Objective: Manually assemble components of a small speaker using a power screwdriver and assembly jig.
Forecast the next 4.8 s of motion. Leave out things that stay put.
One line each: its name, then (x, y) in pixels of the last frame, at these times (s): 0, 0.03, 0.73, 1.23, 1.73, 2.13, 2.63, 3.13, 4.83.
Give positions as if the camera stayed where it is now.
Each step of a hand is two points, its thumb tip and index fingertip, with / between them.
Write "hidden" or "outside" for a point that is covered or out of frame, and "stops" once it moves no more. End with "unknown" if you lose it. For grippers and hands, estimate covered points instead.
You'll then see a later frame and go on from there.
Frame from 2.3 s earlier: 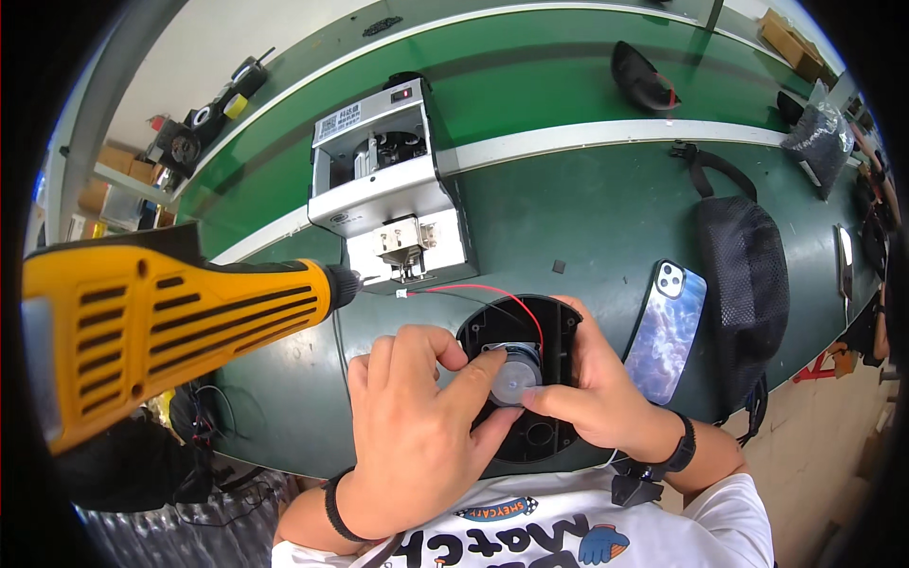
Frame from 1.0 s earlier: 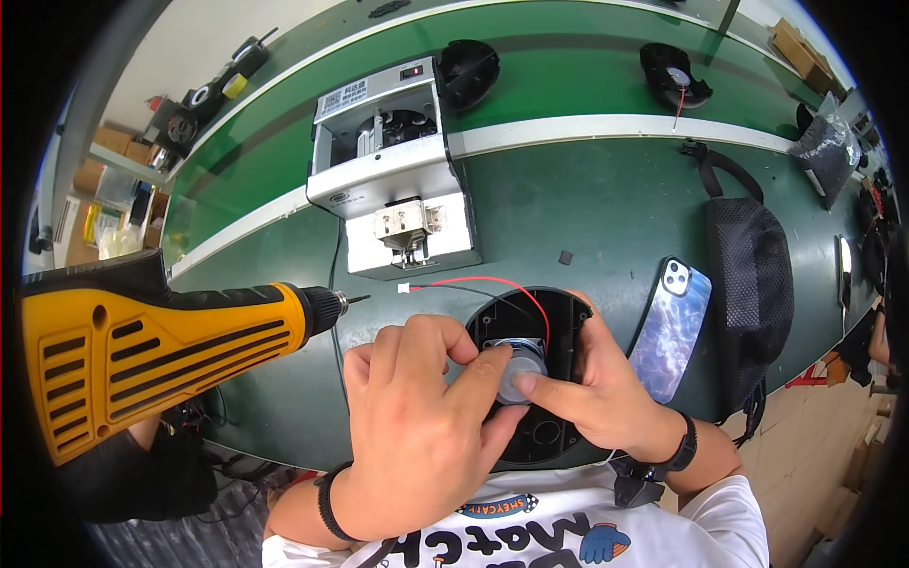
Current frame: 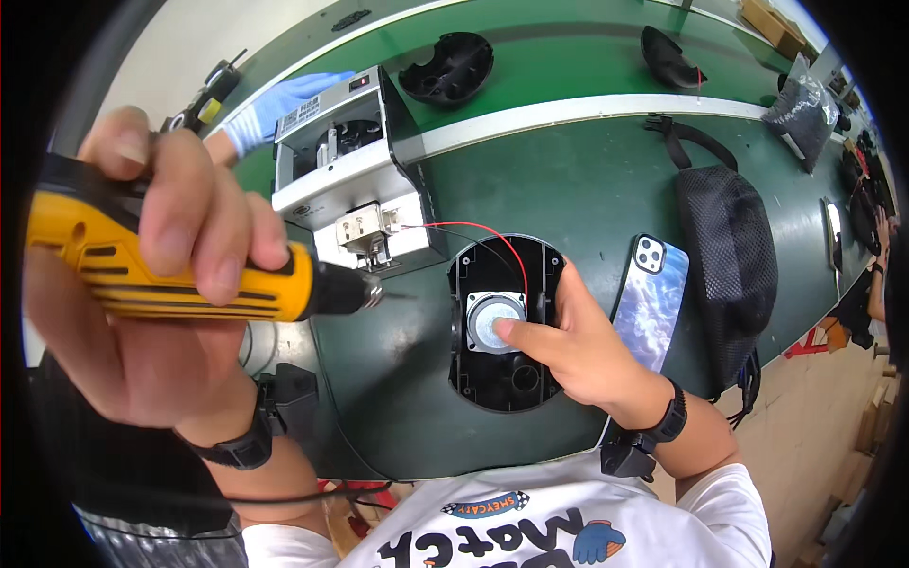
yellow power screwdriver: (178, 263) (176, 253) (222, 171) (159, 332) (373, 239) (402, 170) (399, 164) (436, 183) (165, 390)
black speaker housing with driver: (504, 324) (505, 321) (509, 309) (513, 315) (513, 355) (524, 324) (537, 306) (538, 318) (506, 305)
right hand: (499, 324)/(512, 259) (500, 321)/(513, 258) (504, 307)/(523, 252) (510, 324)/(503, 267) (520, 371)/(478, 328) (529, 322)/(498, 288) (538, 305)/(506, 280) (536, 316)/(510, 273) (501, 304)/(510, 244)

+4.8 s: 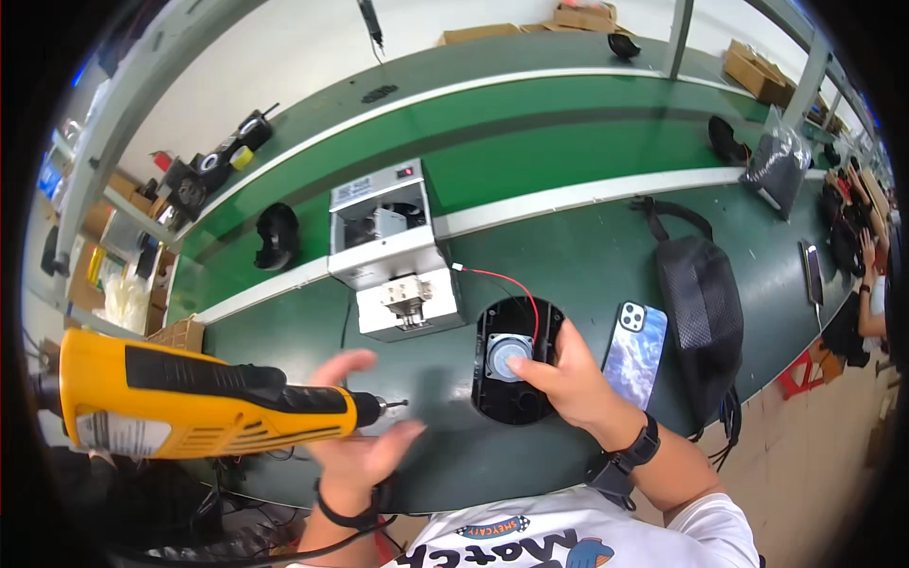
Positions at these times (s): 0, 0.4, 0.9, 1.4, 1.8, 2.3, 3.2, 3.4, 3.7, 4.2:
yellow power screwdriver: (206, 405) (351, 343) (431, 350) (425, 350) (424, 345) (410, 338) (417, 342) (407, 368) (408, 361) (244, 261)
left hand: (412, 418)/(348, 362) (247, 406)/(313, 291) (340, 430)/(450, 304) (326, 429)/(448, 295) (327, 432)/(458, 298) (300, 415)/(449, 266) (338, 439)/(452, 307) (360, 473)/(459, 322) (417, 463)/(497, 354) (149, 313)/(277, 212)

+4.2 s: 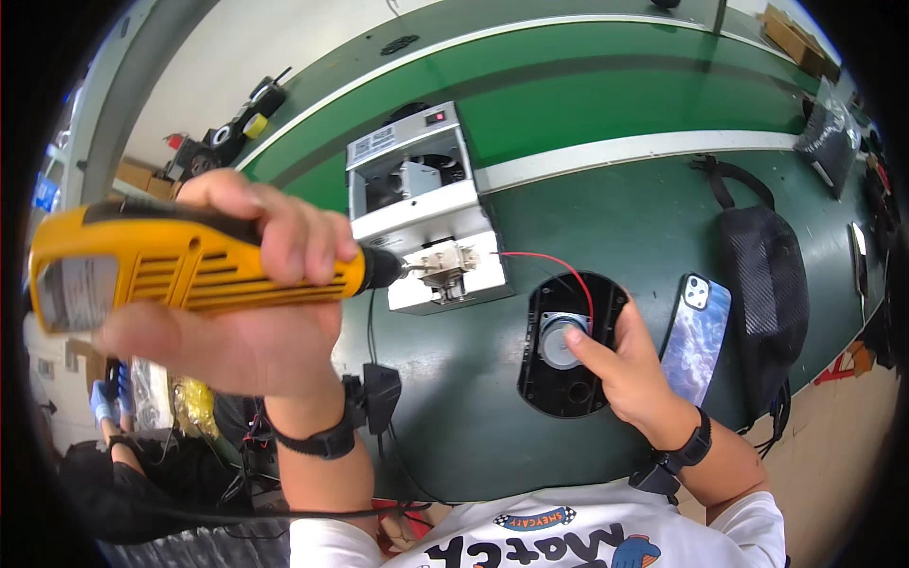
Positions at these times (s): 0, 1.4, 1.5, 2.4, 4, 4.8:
yellow power screwdriver: (199, 263) (354, 340) (372, 337) (412, 280) (196, 276) (196, 276)
black speaker housing with driver: (571, 344) (639, 326) (640, 323) (576, 385) (747, 145) (747, 145)
left hand: (99, 356)/(239, 187) (328, 501)/(528, 255) (394, 491)/(558, 256) (389, 525)/(590, 274) (361, 452)/(362, 448) (365, 434)/(347, 431)
right hand: (563, 336)/(579, 287) (542, 345)/(563, 302) (543, 345)/(568, 305) (536, 345)/(566, 304) (565, 159)/(608, 128) (735, 197)/(720, 218)

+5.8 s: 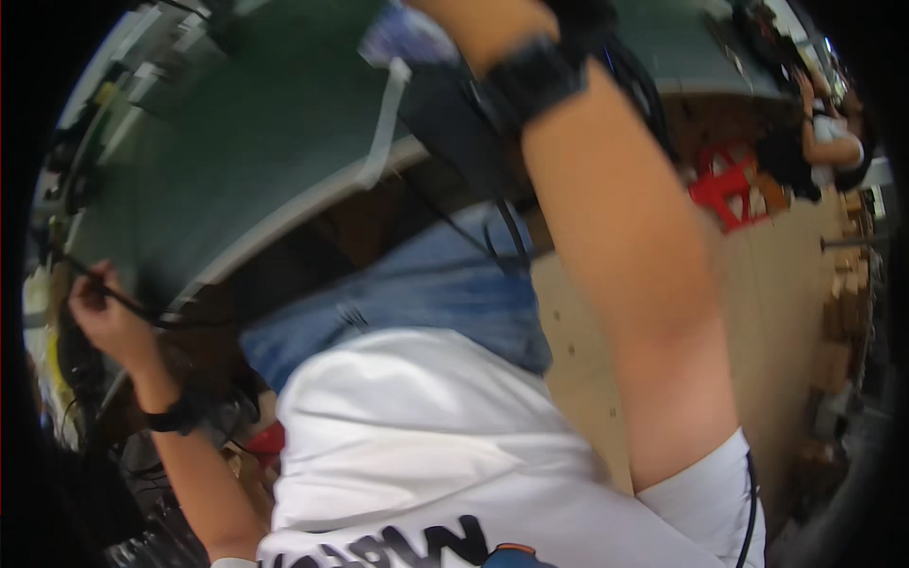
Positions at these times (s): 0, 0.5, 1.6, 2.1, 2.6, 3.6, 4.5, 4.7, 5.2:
yellow power screwdriver: hidden hidden outside hidden hidden hidden (78, 126) (85, 107) hidden
black speaker housing with driver: (100, 181) (100, 181) (139, 186) (210, 173) (317, 98) (284, 100) (307, 84) (305, 87) (328, 48)
left hand: (105, 269)/(97, 270) (171, 295)/(153, 303) (113, 186)/(123, 195) (184, 196)/(193, 175) (228, 153)/(218, 117) (280, 114)/(274, 55) unknown
right hand: outside outside/(434, 41) (322, 85)/(341, 99) (226, 233)/(262, 124) (301, 91)/(312, 71) (276, 123)/(290, 88) (301, 66)/(308, 71) (300, 68)/(306, 72) (319, 38)/(324, 40)

